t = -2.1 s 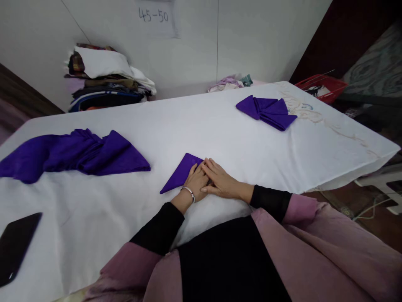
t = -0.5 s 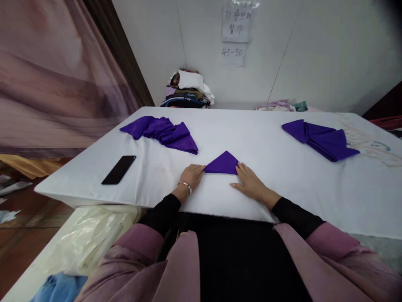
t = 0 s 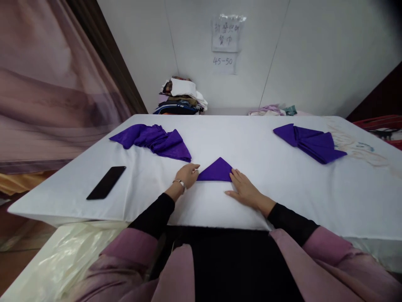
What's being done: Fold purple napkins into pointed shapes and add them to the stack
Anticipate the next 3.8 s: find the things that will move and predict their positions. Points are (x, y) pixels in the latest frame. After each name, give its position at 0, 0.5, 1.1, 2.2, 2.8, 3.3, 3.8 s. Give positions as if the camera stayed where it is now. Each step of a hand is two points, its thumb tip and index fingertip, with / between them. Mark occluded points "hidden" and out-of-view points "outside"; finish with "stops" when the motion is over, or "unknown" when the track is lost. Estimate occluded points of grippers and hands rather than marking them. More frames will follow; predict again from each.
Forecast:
small folded purple napkin: (217, 171) (216, 173) (237, 171) hidden hidden (327, 141) (327, 141)
left hand: (198, 171)/(200, 167) (228, 165)/(227, 165) (246, 161)/(244, 162) (240, 171)/(240, 172) unknown
right hand: (225, 193)/(229, 174) (230, 188)/(229, 171) (248, 178)/(247, 175) unknown

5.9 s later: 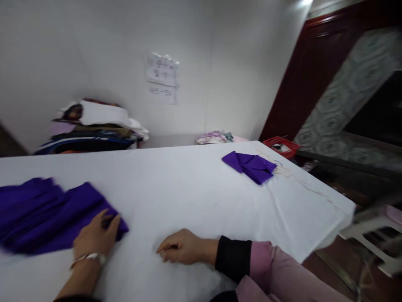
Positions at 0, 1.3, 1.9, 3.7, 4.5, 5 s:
purple satin napkin: (75, 216) (110, 231) (143, 236) (155, 210) (192, 233) (195, 229)
left hand: (117, 217)/(109, 213) (153, 218)/(152, 221) (163, 217)/(163, 215) (180, 227)/(171, 240) unknown
right hand: (163, 261)/(156, 258) (174, 235)/(174, 218) (175, 235)/(173, 225) (181, 216)/(177, 219) (227, 182)/(229, 186) unknown

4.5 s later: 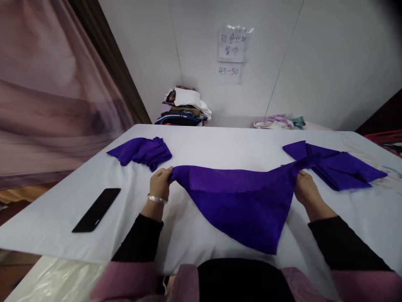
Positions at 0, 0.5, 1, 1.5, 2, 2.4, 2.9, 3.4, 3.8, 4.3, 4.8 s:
purple satin napkin: (239, 200) (242, 198) (245, 196) (242, 201) (240, 198) (235, 199) (232, 187) (231, 187) (235, 187) (234, 186) (240, 189)

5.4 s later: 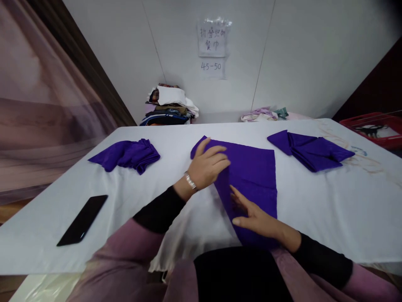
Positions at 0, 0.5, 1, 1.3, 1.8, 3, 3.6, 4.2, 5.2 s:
purple satin napkin: (245, 180) (252, 177) (249, 174) (247, 174) (225, 185) (221, 186) (220, 184) (220, 184) (221, 178)
left hand: (222, 163)/(231, 166) (254, 175)/(259, 174) (215, 148)/(209, 146) (212, 149)/(206, 143) (175, 198)/(165, 189) (170, 191)/(169, 190) (167, 186)/(167, 184) (167, 187)/(167, 184) (214, 185)/(212, 174)
right hand: (236, 220)/(231, 187) (270, 184)/(267, 176) (266, 174)/(265, 168) (264, 174)/(262, 167) (243, 167)/(240, 161) (235, 157)/(232, 152) (236, 156)/(233, 151) (232, 157)/(229, 151) (214, 175)/(212, 164)

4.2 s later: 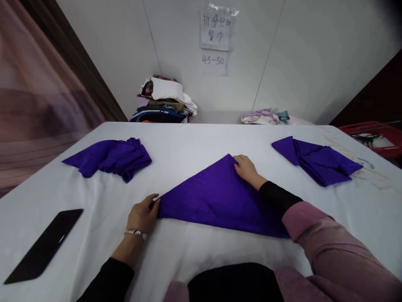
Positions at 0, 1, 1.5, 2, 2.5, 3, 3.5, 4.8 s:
left hand: (159, 200)/(159, 195) (215, 199)/(213, 184) (215, 195)/(211, 181) stops
right hand: (235, 165)/(231, 158) (215, 187)/(212, 173) (244, 235)/(239, 206) (290, 238)/(284, 212) (340, 236)/(329, 223) (326, 233)/(323, 234) (328, 238)/(327, 240) (268, 256)/(262, 222)

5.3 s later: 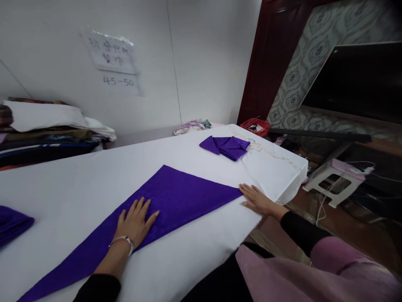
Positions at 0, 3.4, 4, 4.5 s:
left hand: (155, 213)/(150, 201) (135, 243)/(144, 229) (63, 262)/(45, 258) (151, 231)/(141, 216)
right hand: (243, 205)/(237, 189) (170, 261)/(159, 236) stops

